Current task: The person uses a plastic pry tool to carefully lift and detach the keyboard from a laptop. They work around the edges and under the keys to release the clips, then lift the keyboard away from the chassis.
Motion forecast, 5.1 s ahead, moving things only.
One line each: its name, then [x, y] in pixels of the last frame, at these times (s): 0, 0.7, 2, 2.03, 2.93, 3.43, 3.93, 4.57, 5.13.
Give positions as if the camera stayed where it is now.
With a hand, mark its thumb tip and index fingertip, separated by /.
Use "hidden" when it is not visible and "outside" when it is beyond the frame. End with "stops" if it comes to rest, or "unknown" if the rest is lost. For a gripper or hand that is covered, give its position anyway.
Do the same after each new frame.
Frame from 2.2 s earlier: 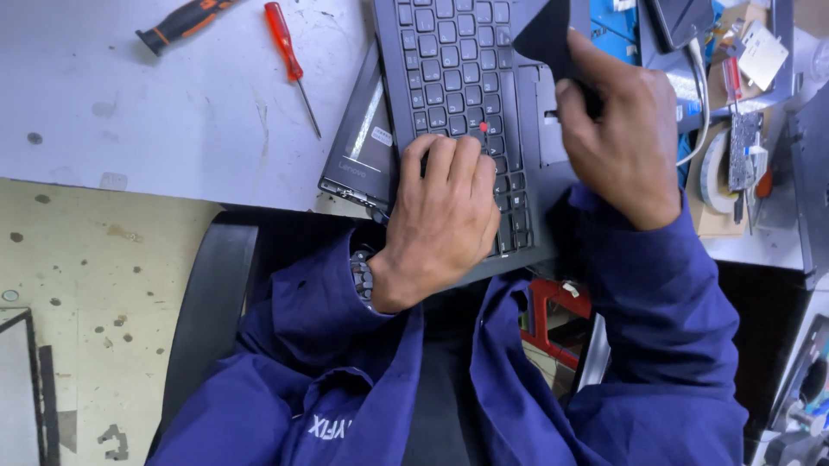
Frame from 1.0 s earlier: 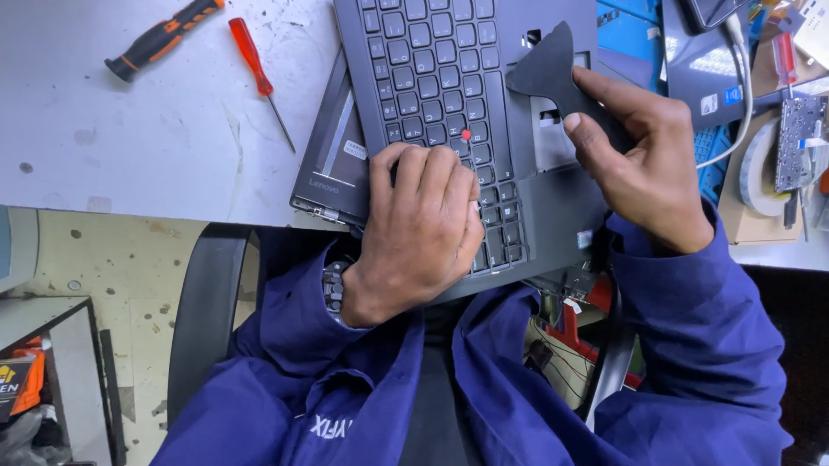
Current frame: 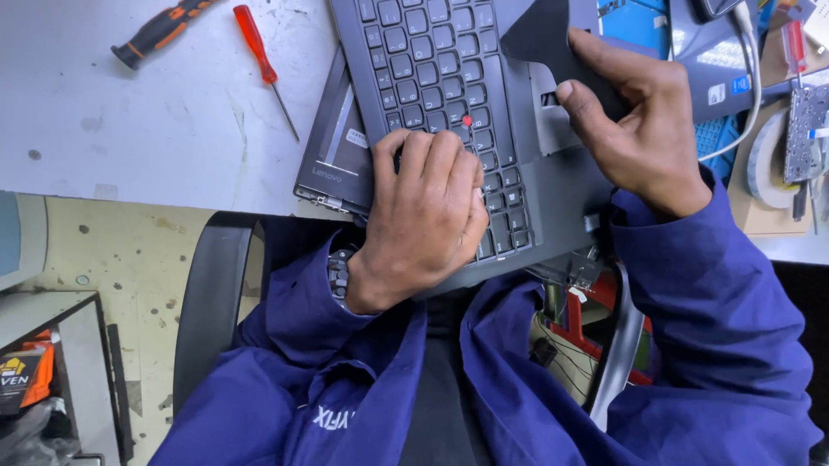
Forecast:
black plastic pry tool: [557, 54] [586, 44] [571, 130] [568, 131] [549, 125] [586, 133] [580, 149] [578, 154] [573, 154]
black laptop keyboard: [440, 93] [438, 94] [432, 91] [430, 91] [432, 96] [441, 94] [449, 116] [440, 113] [428, 120]
ThinkPad palmrest chassis: [516, 88] [515, 85] [523, 87] [520, 86] [509, 92] [512, 87] [522, 108] [503, 100] [496, 103]
left hand: [474, 188]/[469, 181] [477, 190]/[469, 182] [481, 190]/[477, 182] [480, 190]/[476, 182] [480, 190]/[476, 182] [530, 216]/[517, 155] outside outside [481, 89]/[493, 34]
right hand: [562, 85]/[571, 30] [594, 87]/[601, 20] [586, 151]/[594, 112] [584, 152]/[590, 114] [556, 147]/[567, 108] [589, 154]/[608, 113] [587, 178]/[602, 134] [586, 181]/[601, 140] [580, 173]/[594, 136]

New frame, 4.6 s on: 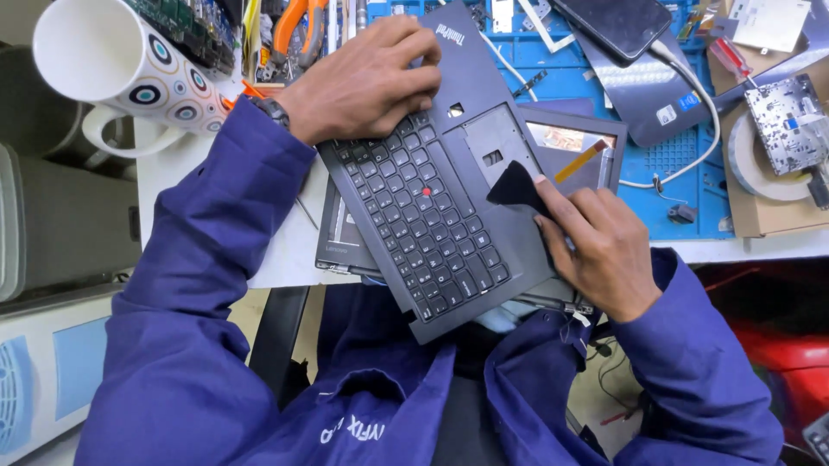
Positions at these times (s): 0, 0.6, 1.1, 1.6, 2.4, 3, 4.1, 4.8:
black laptop keyboard: [408, 188] [408, 194] [410, 194] [408, 198] [413, 198] [413, 212] [415, 223] [418, 227]
ThinkPad palmrest chassis: [451, 168] [453, 170] [455, 168] [456, 171] [458, 172] [472, 193] [506, 225] [509, 227]
left hand: [431, 98]/[426, 88] [439, 162]/[436, 124] [429, 138]/[433, 142] [416, 139]/[417, 144] [445, 145]/[455, 137] [461, 172]/[461, 173] [473, 159]/[451, 174] [461, 172]/[448, 181]

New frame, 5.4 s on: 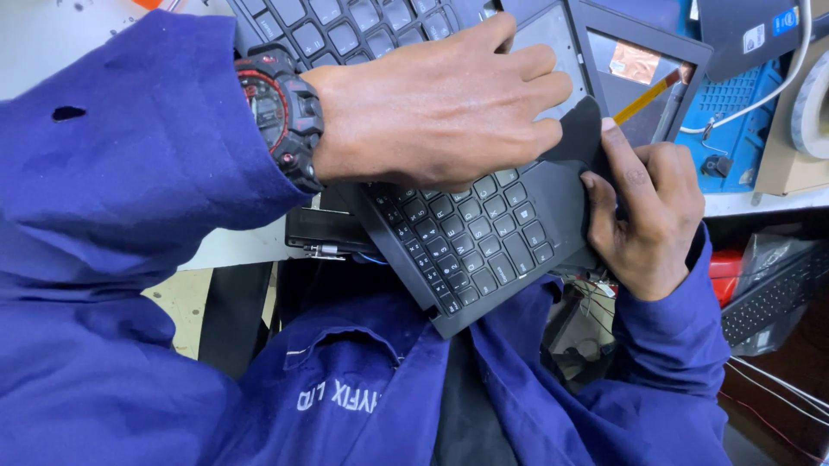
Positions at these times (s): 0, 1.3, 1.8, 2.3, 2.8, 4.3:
black plastic pry tool: [586, 142] [570, 144] [576, 154] [581, 175] [674, 175] [605, 72]
black laptop keyboard: [440, 192] [408, 103] [487, 88] [514, 85] [477, 134] [416, 155]
ThinkPad palmrest chassis: [554, 184] [461, 76] [460, 105] [443, 115] [488, 88] [448, 152]
left hand: [512, 126]/[495, 136] [578, 183]/[532, 146] [596, 166]/[529, 159] [595, 168]/[531, 161] [586, 147]/[521, 135] [573, 95]/[498, 107]
right hand: [596, 167]/[610, 125] [587, 175]/[596, 126] [591, 180]/[595, 132] [591, 203]/[594, 160] [634, 196]/[659, 149] [547, 277]/[501, 218]

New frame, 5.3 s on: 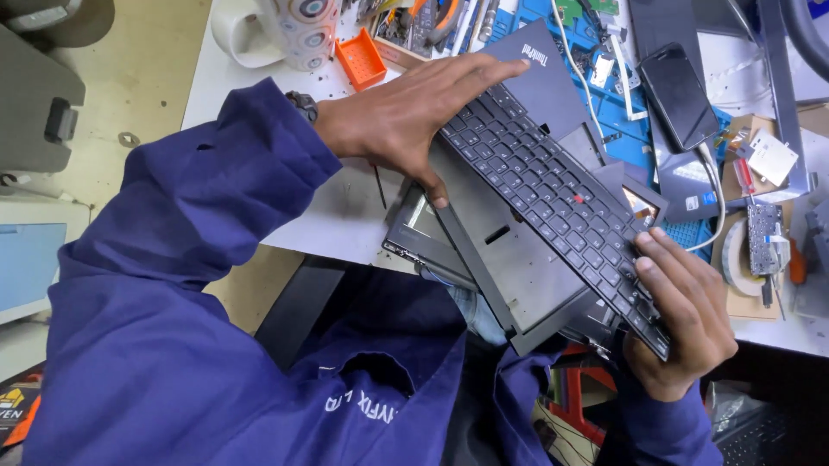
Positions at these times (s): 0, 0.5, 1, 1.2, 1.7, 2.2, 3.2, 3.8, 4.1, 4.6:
black laptop keyboard: [557, 207] [640, 225] [627, 180] [625, 183] [591, 227] [591, 222] [550, 216] [556, 205] [556, 211] [563, 206]
black keyboard lattice frame: hidden hidden hidden hidden hidden hidden [561, 157] [573, 182] [570, 186] [593, 195]
left hand: [445, 215]/[518, 67] [514, 153]/[535, 113] [545, 125]/[549, 91] [538, 132]/[541, 97] [531, 148]/[510, 127] [498, 121]/[540, 61] [534, 120]/[536, 175] [511, 214]/[568, 143] [498, 222]/[534, 146] [495, 218]/[535, 143]
right hand: [631, 319]/[636, 267] [725, 299]/[726, 309] [718, 236]/[709, 206] [693, 253]/[704, 212] [687, 306]/[679, 286] [685, 288]/[682, 289] [647, 250]/[633, 235] [569, 272]/[586, 235] [617, 267]/[622, 245] [657, 267]/[657, 261]

